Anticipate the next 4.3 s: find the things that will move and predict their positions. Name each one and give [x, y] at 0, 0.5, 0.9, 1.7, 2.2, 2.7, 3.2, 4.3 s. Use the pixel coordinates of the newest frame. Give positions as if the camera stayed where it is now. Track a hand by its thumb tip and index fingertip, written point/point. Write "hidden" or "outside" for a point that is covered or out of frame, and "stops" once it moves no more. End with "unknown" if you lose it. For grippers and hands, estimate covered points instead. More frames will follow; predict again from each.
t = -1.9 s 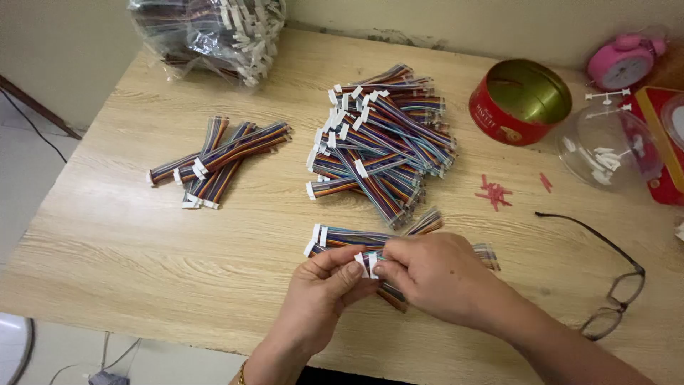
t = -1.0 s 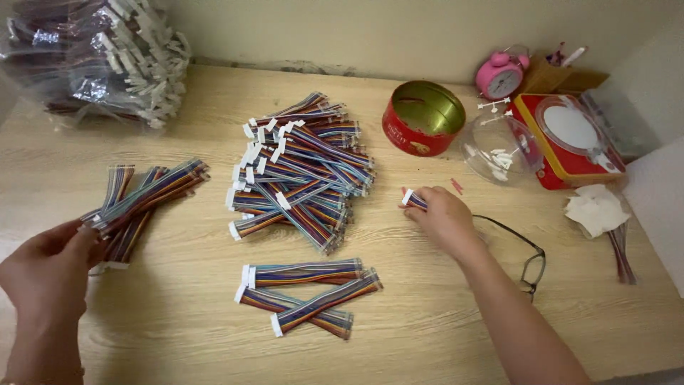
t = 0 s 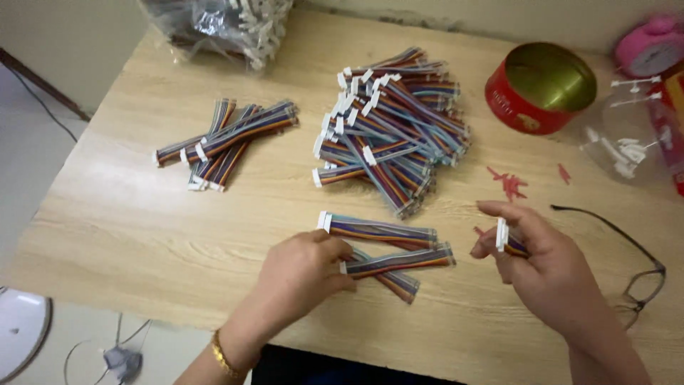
rainbow ribbon cable with white connector: [518, 245] [441, 305] [420, 301] [426, 290] [418, 286] [406, 285] [391, 290] [392, 295]
rainbow ribbon cable with white connector: [398, 260] [387, 266] [387, 262] [397, 261] [409, 258] [403, 252] [418, 265] [434, 257]
small red plastic clip: [479, 232] [435, 252] [399, 268] [393, 271] [389, 273] [379, 262] hidden hidden
left hand: [351, 281]/[348, 253] [352, 284]/[350, 262] [347, 265]/[354, 247] [365, 267]/[371, 251] [356, 260]/[362, 245] [359, 265]/[362, 250] stops
right hand: [497, 251]/[487, 219] [415, 271]/[407, 268] [396, 281]/[393, 258] [402, 269]/[391, 262] [387, 285]/[383, 248] [391, 292]/[383, 246] [393, 298]/[365, 254] [386, 301]/[372, 255]

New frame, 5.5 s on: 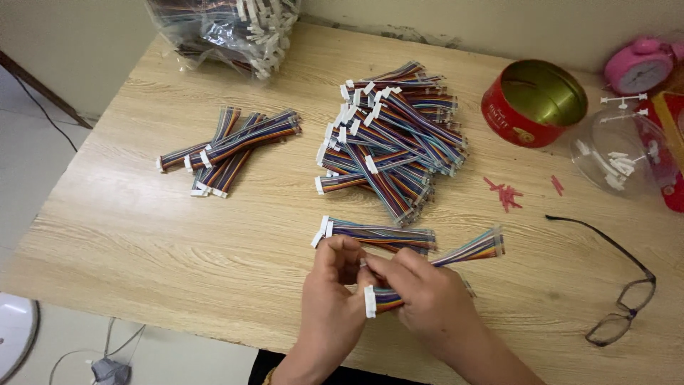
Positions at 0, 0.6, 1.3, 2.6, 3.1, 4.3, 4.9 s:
rainbow ribbon cable with white connector: [393, 298] [396, 293] [401, 284] [417, 270] [418, 267] [414, 275] [418, 275]
rainbow ribbon cable with white connector: [434, 260] [434, 258] [434, 255] [426, 253] [426, 254] [385, 274] [385, 273]
left hand: [371, 268]/[358, 248] [369, 266]/[357, 245] [368, 263]/[362, 251] [376, 266]/[377, 252] [370, 262]/[374, 250] [376, 273]/[380, 261] [373, 273]/[378, 258]
right hand: [394, 290]/[373, 259] [390, 296]/[375, 253] [393, 295]/[377, 250] [392, 271]/[409, 267] [389, 268]/[409, 263] [392, 277]/[406, 274] [393, 279]/[407, 283]

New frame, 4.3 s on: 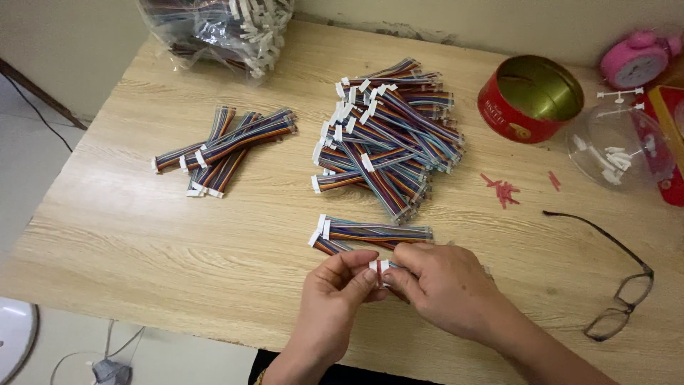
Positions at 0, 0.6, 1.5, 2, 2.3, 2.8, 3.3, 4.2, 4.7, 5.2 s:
rainbow ribbon cable with white connector: [409, 273] [413, 272] [408, 269] [410, 265] [413, 265] [418, 269] [417, 273] [419, 263] [416, 266] [412, 263]
rainbow ribbon cable with white connector: [381, 272] [381, 270] [377, 269] [378, 270] [380, 270] [384, 271] [383, 272] [420, 252] [423, 248] [415, 247]
left hand: [372, 271]/[376, 259] [369, 271]/[373, 256] [365, 268]/[366, 249] [363, 267]/[359, 246] [366, 267]/[358, 245] [365, 269]/[359, 246] [366, 270]/[359, 248] [354, 264]/[351, 246] stops
right hand: [387, 275]/[402, 271] [389, 276]/[402, 280] [383, 290]/[376, 253] [382, 285]/[372, 258] [384, 283]/[377, 260] [392, 290]/[379, 261] [389, 294]/[378, 259] [395, 270]/[397, 257] [388, 273]/[405, 269] [383, 270]/[404, 262]

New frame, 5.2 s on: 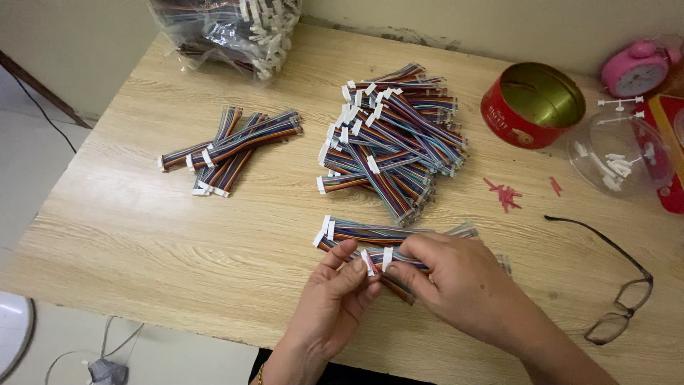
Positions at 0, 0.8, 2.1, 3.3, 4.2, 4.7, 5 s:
rainbow ribbon cable with white connector: [419, 248] [418, 244] [414, 249] [413, 259] [383, 273] stops
small red plastic clip: [373, 264] [372, 267] [370, 263] [375, 269] [383, 271] stops
left hand: [358, 261]/[355, 244] [360, 265]/[355, 248] [356, 261]/[350, 244] [364, 268]/[367, 251] [378, 275]/[381, 262] [376, 271]/[379, 257] [376, 270]/[381, 256]
right hand: [388, 269]/[409, 262] [385, 279]/[392, 247] [399, 274]/[405, 261] [390, 281]/[411, 278] [390, 283]/[407, 282] [397, 276]/[405, 287] [392, 277]/[412, 287]

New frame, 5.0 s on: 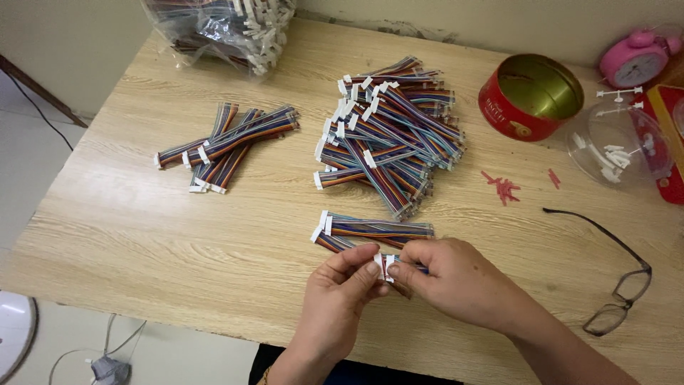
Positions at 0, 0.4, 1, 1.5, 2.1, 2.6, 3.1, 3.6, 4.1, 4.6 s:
rainbow ribbon cable with white connector: [416, 267] [414, 267] [419, 272] [414, 267] [412, 267] [413, 269] [436, 254] [437, 262] [449, 258] [410, 277]
rainbow ribbon cable with white connector: [383, 266] [381, 265] [410, 232] [410, 248] [407, 251] [404, 260] [401, 261] [401, 264] [404, 246] [404, 257]
small red plastic clip: [384, 267] [381, 265] [359, 252] hidden hidden hidden [365, 260] [364, 256] [363, 252] [368, 274]
left hand: [373, 265]/[378, 251] [370, 260]/[374, 250] [353, 243]/[351, 240] [368, 255]/[368, 246] [369, 256]/[374, 248] [370, 260]/[375, 250] [354, 250]/[363, 241] [364, 259]/[364, 245] [353, 250]/[360, 238] [359, 271]/[364, 258]
right hand: [388, 271]/[409, 282] [393, 269]/[407, 276] [398, 268]/[408, 278] [386, 270]/[402, 277] [389, 272]/[403, 280] [387, 276]/[401, 278] [402, 277]/[411, 245] [406, 286]/[417, 264] [414, 273]/[427, 233] [384, 280]/[392, 276]

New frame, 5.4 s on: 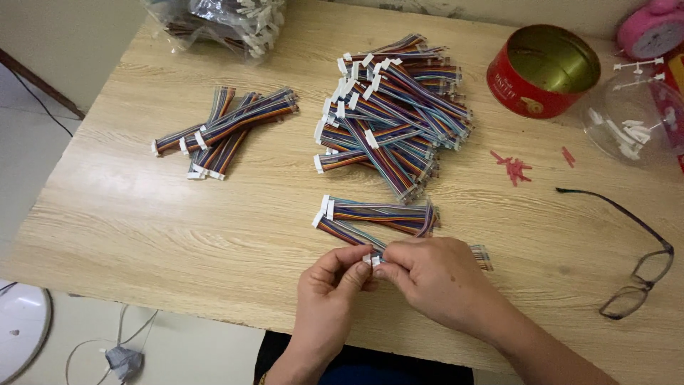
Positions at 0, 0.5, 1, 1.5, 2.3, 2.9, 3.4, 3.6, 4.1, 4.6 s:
rainbow ribbon cable with white connector: [411, 260] [408, 261] [411, 264] [404, 261] [406, 259] [395, 245] [396, 248] [393, 250] [388, 259] [390, 266]
rainbow ribbon cable with white connector: [404, 244] [404, 245] [407, 245] [406, 240] [406, 241] [366, 248] [401, 231] [408, 227] [416, 229] [422, 231]
small red plastic clip: [371, 261] [368, 262] [370, 266] [370, 264] [370, 258] [360, 251] [365, 252] [364, 254] hidden hidden
left hand: [366, 264]/[371, 251] [361, 262]/[365, 250] [361, 261]/[367, 248] [363, 262]/[369, 250] [355, 252]/[363, 241] [348, 248]/[357, 237] [351, 248]/[361, 238] [352, 249]/[364, 240] [361, 260]/[363, 244] [363, 266]/[365, 247]
right hand: [380, 270]/[390, 271] [374, 268]/[383, 268] [381, 268]/[390, 268] [375, 267]/[385, 265] [377, 260]/[385, 263] [368, 262]/[374, 255] [377, 267]/[369, 234] [377, 266]/[367, 239] [386, 273]/[365, 244] [394, 280]/[365, 244]

